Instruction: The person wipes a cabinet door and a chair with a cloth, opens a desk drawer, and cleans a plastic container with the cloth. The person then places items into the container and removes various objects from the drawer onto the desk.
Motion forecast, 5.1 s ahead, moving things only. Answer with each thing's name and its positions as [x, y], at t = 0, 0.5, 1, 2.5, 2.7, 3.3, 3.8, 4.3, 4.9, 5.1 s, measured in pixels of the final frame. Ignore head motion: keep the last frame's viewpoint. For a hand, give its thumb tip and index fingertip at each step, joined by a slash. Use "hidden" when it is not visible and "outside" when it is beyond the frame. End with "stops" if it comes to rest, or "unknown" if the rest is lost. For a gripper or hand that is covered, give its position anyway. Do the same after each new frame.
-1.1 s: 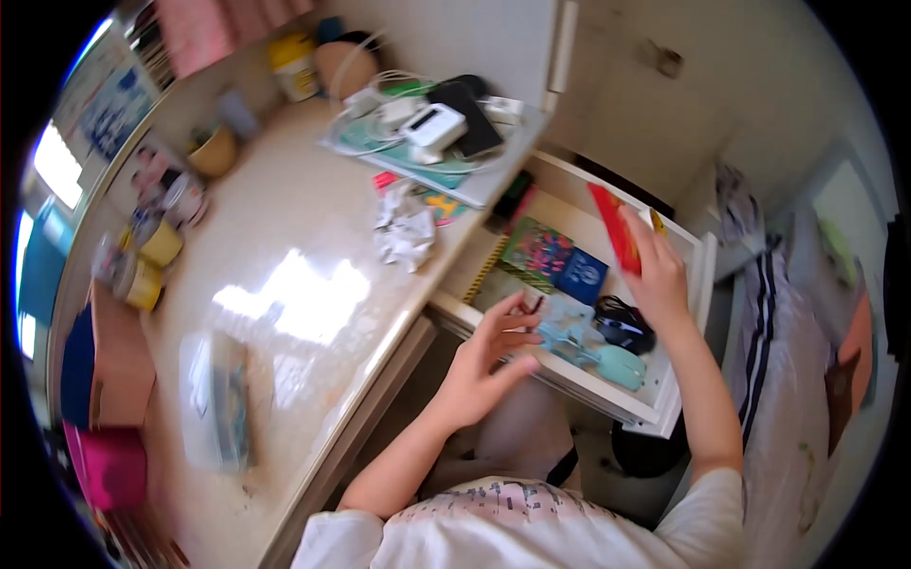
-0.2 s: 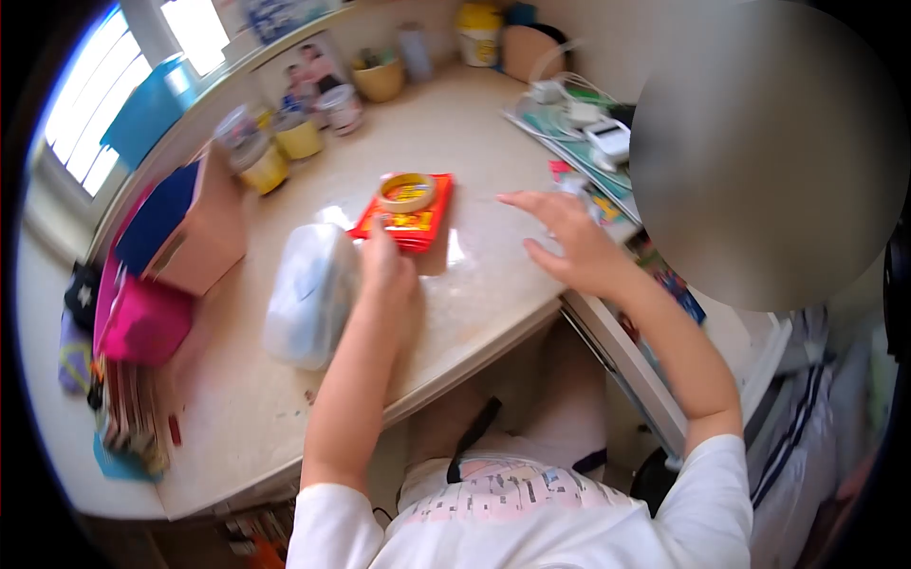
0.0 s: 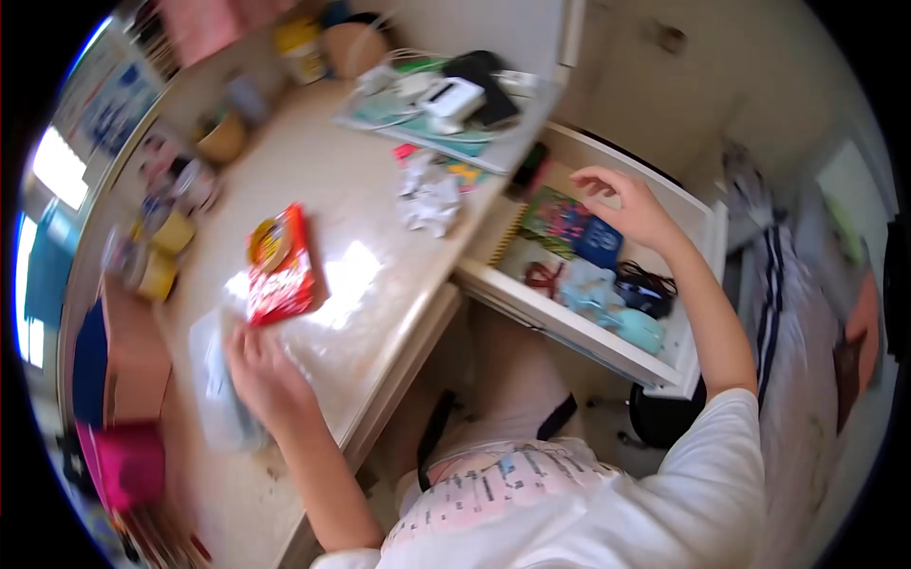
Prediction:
black wired mouse: [645, 292] [645, 286] [664, 271] [360, 269] stops
mint green mouse: [638, 330] [638, 330] [638, 330] [637, 341] [647, 318] [660, 250] [308, 337] [331, 343] stops
light blue plastic stand: [591, 292] [591, 292] [591, 292] [591, 292] [607, 311] [606, 239] [272, 375] stops
dark red cord: [541, 277] [541, 277] [541, 277] [541, 277] [541, 277] [541, 277] [541, 277] [541, 277] [554, 283] [561, 289]
left hand: [237, 327]/[236, 314] [603, 302]/[616, 259] [621, 305]/[618, 240] [606, 315]/[630, 273] [595, 307]/[619, 270] [576, 266]/[584, 235] [263, 387]/[246, 376] [277, 388]/[240, 378] [557, 279]/[556, 246] [547, 285]/[551, 245]
right hand: [584, 220]/[574, 185] [640, 315]/[635, 266] [647, 290]/[655, 257] [639, 360]/[629, 321] [649, 341]/[644, 303] [659, 262]/[645, 215] [314, 369]/[310, 314] [355, 320]/[346, 289] [568, 304]/[561, 260] [580, 305]/[569, 278]

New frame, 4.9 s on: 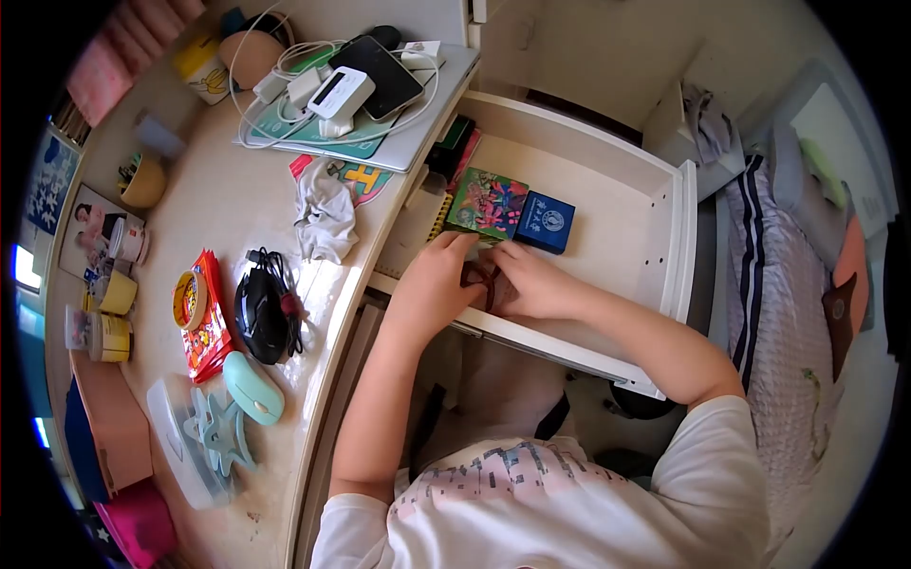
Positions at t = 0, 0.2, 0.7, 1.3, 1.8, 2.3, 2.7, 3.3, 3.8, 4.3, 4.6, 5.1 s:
white pouch with red print: hidden hidden hidden [510, 220] [176, 375] [188, 370] [191, 360] stops
dark red cord: [480, 280] [490, 284] [514, 278] [581, 218] [224, 333] [205, 305] [221, 301] stops
translucent pale plastic piece: hidden hidden hidden [406, 261] [188, 500] [156, 427] [172, 421] stops
colorful green box: [488, 203] [488, 203] [488, 203] [488, 203] [488, 203] [488, 203] [488, 203] [485, 207] [529, 275] [510, 272] [493, 231] [236, 213]
small blue box: [545, 222] [545, 222] [545, 222] [545, 222] [545, 222] [545, 222] [545, 222] [545, 222] [582, 254] [581, 230] [521, 208] [219, 176]
left hand: [475, 283]/[470, 243] [468, 287]/[469, 238] [476, 303]/[488, 243] [430, 292]/[380, 236] [181, 495]/[155, 492] [165, 419]/[140, 425] [190, 417]/[143, 416] [485, 285]/[456, 250] [516, 319]/[518, 219] [524, 294]/[496, 247] [482, 226]/[471, 220] [355, 362]/[315, 325]
right hand: [498, 302]/[484, 254] [514, 300]/[499, 271] [517, 310]/[520, 254] [553, 243]/[546, 217] [182, 383]/[168, 326] [175, 364]/[166, 318] [184, 327]/[164, 264] [505, 253]/[509, 176] [596, 286]/[574, 230] [597, 254]/[567, 215] [522, 239]/[498, 180] [193, 182]/[232, 147]

